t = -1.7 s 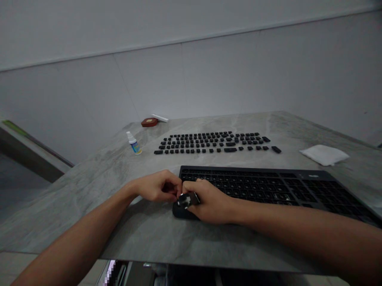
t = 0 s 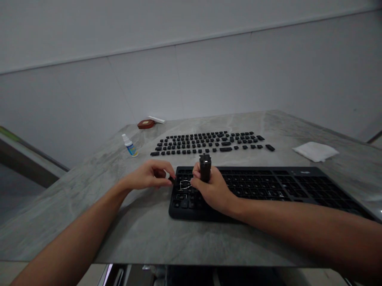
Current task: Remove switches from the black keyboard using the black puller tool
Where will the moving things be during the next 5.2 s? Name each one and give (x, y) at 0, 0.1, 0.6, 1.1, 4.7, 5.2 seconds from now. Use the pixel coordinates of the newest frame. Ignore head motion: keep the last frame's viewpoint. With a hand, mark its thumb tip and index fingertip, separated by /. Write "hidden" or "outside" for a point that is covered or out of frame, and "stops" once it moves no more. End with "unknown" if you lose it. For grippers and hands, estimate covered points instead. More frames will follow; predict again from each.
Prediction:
black keycap: (171, 180) (163, 164) (153, 160) stops
left hand: (171, 183)/(172, 179) (164, 168)/(162, 165) (154, 162)/(151, 160) (155, 162)/(151, 162) unknown

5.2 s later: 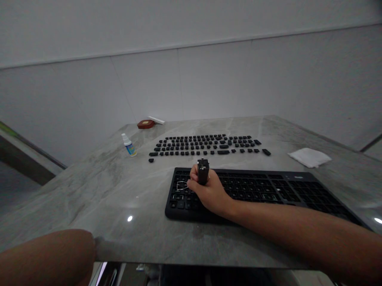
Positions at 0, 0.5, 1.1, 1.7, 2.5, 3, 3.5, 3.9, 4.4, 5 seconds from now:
black keycap puller tool: (203, 172) (200, 220) (187, 249) (188, 235) (176, 228) (178, 207) (177, 208) (177, 207) (191, 193) (194, 190)
right hand: (189, 183)/(198, 184) (199, 201)/(191, 195) (185, 212)/(189, 218) (192, 211)/(184, 207) (196, 216)/(185, 208) (190, 207)/(187, 209) (190, 208)/(187, 209) (190, 207)/(188, 210) (197, 197)/(198, 203) (197, 195)/(202, 201)

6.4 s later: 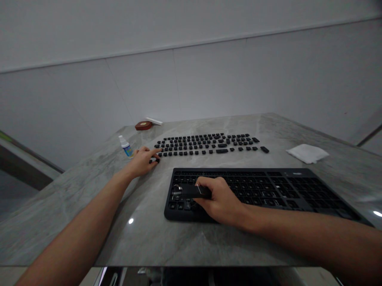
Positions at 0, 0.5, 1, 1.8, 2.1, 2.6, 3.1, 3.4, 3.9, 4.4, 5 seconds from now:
black keycap puller tool: (192, 191) (192, 192) (193, 192) (192, 193) (193, 201) (190, 249) (219, 251) (216, 251) (203, 251) (202, 253) (209, 236)
left hand: (156, 162)/(161, 150) (155, 163)/(161, 152) (148, 161)/(156, 153) (155, 161)/(160, 151) (155, 162)/(161, 153) (179, 191)/(184, 193) (185, 211)/(180, 217) (184, 207)/(179, 214) stops
right hand: (197, 195)/(202, 201) (198, 196)/(202, 201) (197, 196)/(200, 201) (197, 197)/(200, 201) (201, 202)/(194, 201) (189, 218)/(194, 221) (194, 233)/(191, 220) (197, 217)/(201, 217) (200, 223)/(201, 216) (202, 222)/(202, 218) (196, 211)/(205, 212)

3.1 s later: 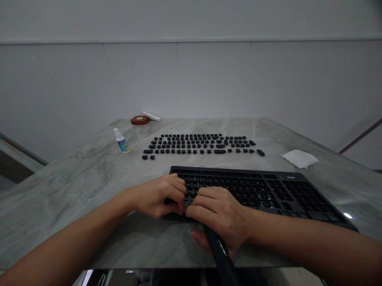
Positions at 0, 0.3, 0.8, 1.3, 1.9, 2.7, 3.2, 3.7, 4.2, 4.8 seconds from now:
black keycap puller tool: (219, 253) (214, 252) (199, 251) (199, 253) (206, 237) (199, 209) (192, 210) (190, 197) (186, 192) (185, 225)
left hand: (183, 211)/(178, 217) (182, 207)/(177, 214) (178, 207)/(176, 212) (181, 209)/(177, 213) (181, 207)/(178, 213) (180, 204)/(177, 208) (181, 203)/(182, 204) (182, 202)/(178, 206) (184, 204)/(179, 206) (190, 207)/(179, 204)
right hand: (193, 234)/(190, 220) (195, 218)/(199, 217) (197, 223)/(198, 216) (199, 222)/(199, 218) (193, 211)/(203, 212) (191, 201)/(201, 206) (194, 204)/(200, 208) (192, 200)/(201, 207) (188, 198)/(198, 206) (193, 210)/(198, 213)

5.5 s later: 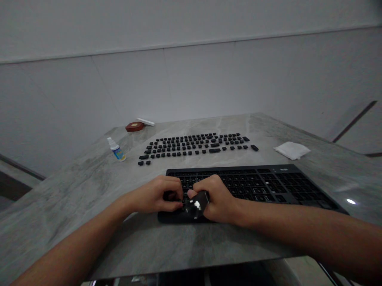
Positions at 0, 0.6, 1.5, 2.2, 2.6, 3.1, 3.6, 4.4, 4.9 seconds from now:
black keycap puller tool: (198, 204) (202, 199) (200, 204) (201, 208) (199, 216) (194, 241) (204, 246) (200, 262) (192, 255)
black keycap: (181, 204) (162, 164) (156, 161) stops
left hand: (181, 205)/(178, 204) (162, 164)/(161, 164) (156, 163)/(160, 161) (155, 162)/(158, 159) (161, 163)/(163, 158) (186, 200)/(200, 185) (191, 193)/(197, 193) (186, 214)/(183, 208) (182, 211)/(179, 207)
right hand: (192, 196)/(207, 205) (192, 193)/(209, 202) (191, 195)/(208, 204) (191, 197)/(208, 205) (190, 199)/(205, 207) (195, 212)/(196, 211) (197, 213)/(204, 214) (197, 218)/(204, 218) (196, 226)/(201, 236)

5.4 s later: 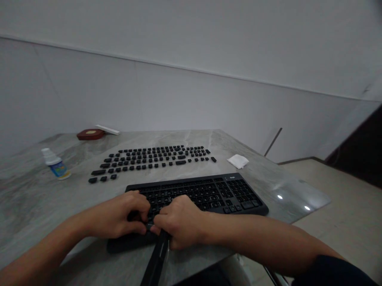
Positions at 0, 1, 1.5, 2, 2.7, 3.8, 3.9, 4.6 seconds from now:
black keycap puller tool: (157, 258) (156, 236) (150, 246) (152, 250) (150, 256) (148, 264) (148, 265) (154, 229)
left hand: (145, 229)/(140, 227) (141, 225)/(144, 227) (142, 222)/(147, 225) (144, 221)/(148, 225) (150, 236)/(149, 229) (150, 234)/(147, 228) (150, 235)/(147, 228) (147, 230)/(146, 227)
right hand: (157, 235)/(163, 227) (159, 227)/(168, 229) (158, 231)/(167, 233) (160, 232)/(168, 233) (163, 235)/(167, 235) (168, 238)/(161, 237) (168, 238)/(161, 238) (160, 228)/(167, 231)

